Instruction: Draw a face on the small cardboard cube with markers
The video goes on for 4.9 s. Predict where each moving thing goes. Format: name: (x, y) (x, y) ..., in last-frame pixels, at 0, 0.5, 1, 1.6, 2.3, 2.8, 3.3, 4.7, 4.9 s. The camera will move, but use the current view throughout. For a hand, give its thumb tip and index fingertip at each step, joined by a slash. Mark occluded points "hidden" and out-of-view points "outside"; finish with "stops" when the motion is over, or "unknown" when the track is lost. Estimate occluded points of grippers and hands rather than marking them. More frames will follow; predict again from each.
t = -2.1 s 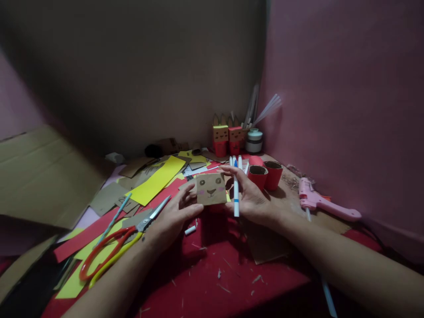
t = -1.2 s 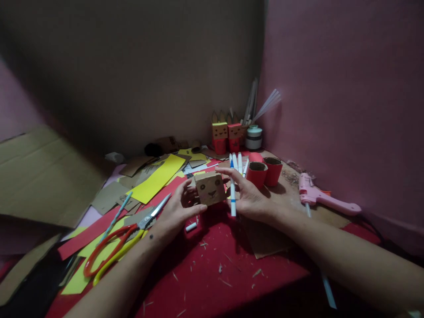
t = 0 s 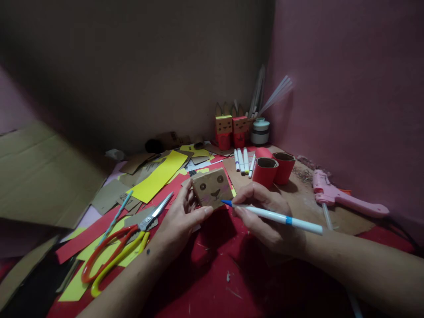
small cardboard cube with a face: (212, 188) (213, 190) (214, 190) (214, 190) (214, 191) (209, 187) (217, 195) (221, 196) (221, 198)
white marker with blue tip: (273, 216) (267, 217) (266, 216) (265, 218) (267, 208) (266, 192) (254, 185) (250, 184) (249, 186)
left hand: (216, 205)/(201, 172) (218, 208)/(204, 174) (218, 207)/(207, 177) (218, 207)/(204, 173) (220, 208)/(208, 177) (213, 202)/(204, 177) (217, 213)/(215, 176) (209, 212)/(208, 177) (200, 204)/(200, 193)
right hand: (237, 210)/(235, 210) (231, 211)/(232, 212) (232, 210)/(234, 211) (231, 211)/(233, 213) (233, 206)/(235, 207) (240, 184)/(239, 172) (230, 193)/(227, 173) (238, 201)/(225, 176) (239, 204)/(227, 177)

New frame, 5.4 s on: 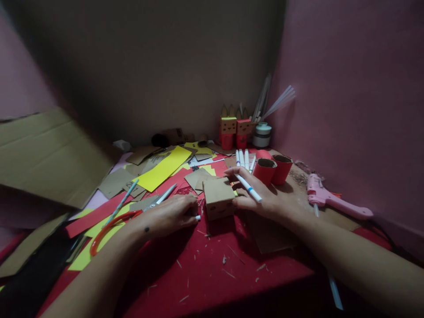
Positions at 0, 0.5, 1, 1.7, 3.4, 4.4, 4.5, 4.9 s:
small cardboard cube with a face: (219, 198) (219, 198) (219, 198) (219, 198) (218, 197) (221, 177) stops
white marker with blue tip: (248, 187) (251, 185) (255, 192) (251, 204) (192, 168) (200, 173) (200, 173) (192, 172)
white marker cap: (197, 217) (188, 209) (202, 198) (209, 205) hidden hidden hidden hidden
left hand: (198, 219)/(193, 219) (192, 211)/(186, 216) (205, 200)/(206, 203) (216, 204)/(214, 212) (177, 171)/(180, 174) (194, 186)/(190, 184) stops
right hand: (238, 201)/(228, 179) (231, 193)/(228, 176) (237, 190)/(235, 191) (225, 203)/(218, 217) (229, 214)/(213, 179) (231, 189)/(219, 169) stops

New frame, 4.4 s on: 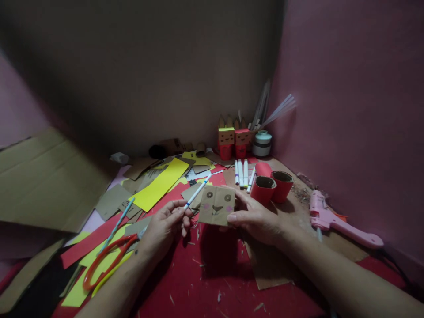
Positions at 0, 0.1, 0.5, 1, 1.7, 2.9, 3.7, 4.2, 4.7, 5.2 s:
small cardboard cube with a face: (217, 206) (217, 205) (215, 207) (217, 210) (214, 219) (212, 223) (201, 219) (205, 217) (210, 218) (210, 218)
white marker with blue tip: (197, 192) (197, 192) (189, 192) (194, 194) (210, 195) (231, 179) stops
left hand: (190, 209)/(187, 204) (191, 210)/(187, 205) (193, 211)/(188, 206) (195, 214)/(192, 209) (201, 217)/(203, 214) (210, 179)/(212, 184) (201, 239)/(195, 197) stops
right hand: (226, 223)/(216, 191) (227, 219)/(217, 192) (227, 218)/(216, 193) (228, 217)/(221, 190) (225, 226)/(219, 194) (223, 245)/(214, 193) (230, 212)/(227, 216) (273, 154)/(267, 151) (244, 173)/(247, 172) (252, 161)/(253, 166)

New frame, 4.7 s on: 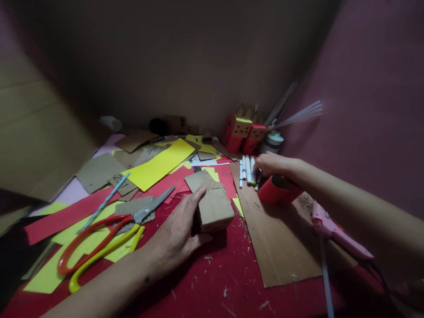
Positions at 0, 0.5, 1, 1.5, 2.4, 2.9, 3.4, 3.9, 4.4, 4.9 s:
white marker with yellow tip and green band: (258, 179) (260, 180) (263, 182) (234, 239) (260, 251) (248, 281) (246, 274) (267, 265) (266, 269) (267, 264)
left hand: (208, 231)/(207, 188) (208, 228)/(206, 186) (215, 236)/(205, 183) (210, 240)/(229, 245) (234, 267)/(241, 268) (241, 295)/(254, 307) (250, 313)/outside (248, 282)/(225, 305) (240, 261)/(238, 279) (241, 283)/(224, 303)
right hand: (251, 170)/(253, 170) (266, 159)/(266, 164) (285, 180)/(282, 181) (268, 245)/(261, 233) (253, 266)/(254, 264) outside/(237, 303) outside (257, 279)/(259, 278) (264, 280)/(261, 281) (261, 268)/(266, 273)

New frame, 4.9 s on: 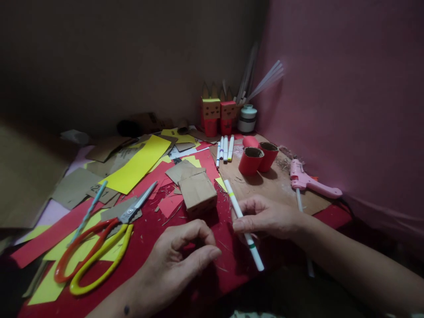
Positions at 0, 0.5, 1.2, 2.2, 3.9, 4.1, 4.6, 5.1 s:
small cardboard cube with a face: (198, 193) (198, 193) (200, 193) (203, 197) hidden (226, 194) stops
white marker with yellow tip and green band: (244, 225) (248, 197) (244, 184) (251, 182) (360, 176) (370, 172) (326, 183) (324, 185)
red paper-covered tube: (250, 161) (250, 161) (250, 161) (250, 161) hidden (237, 162) (231, 175) (232, 177)
left hand: (217, 246)/(205, 265) (190, 208)/(171, 179) (201, 202)/(184, 177) (202, 214)/(183, 178) unknown
right hand: (229, 228)/(241, 233) (234, 202)/(228, 205) (241, 190)/(246, 195) (251, 188)/(243, 176) (337, 163)/(322, 178) (322, 165)/(323, 163) (273, 173)/(279, 174) (272, 173)/(276, 174)

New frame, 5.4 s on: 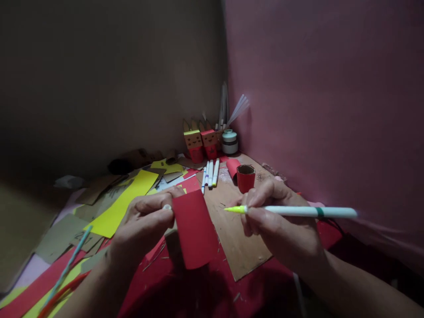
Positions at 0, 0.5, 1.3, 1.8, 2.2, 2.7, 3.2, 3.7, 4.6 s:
white marker with yellow tip and green band: (291, 211) (268, 241) (272, 254) (280, 259) (270, 260) (280, 248) (322, 209) (299, 209) (264, 241)
red paper-covered tube: (195, 229) (179, 230) (181, 232) (171, 222) (167, 217) (186, 222) (232, 187) stops
left hand: (176, 210)/(167, 231) (171, 204)/(157, 223) (173, 205)/(163, 222) (162, 200)/(165, 212) (154, 198)/(174, 205) (176, 199)/(179, 217) (234, 197)/(230, 205) (236, 212)/(237, 214) (223, 264)/(230, 272)
right hand: (245, 211)/(254, 211) (208, 237)/(215, 238) (209, 249)/(218, 252) (213, 247)/(219, 253) (204, 253)/(207, 258) (223, 234)/(227, 240) (277, 194)/(280, 192) (268, 200)/(270, 203) (241, 252)/(245, 250)

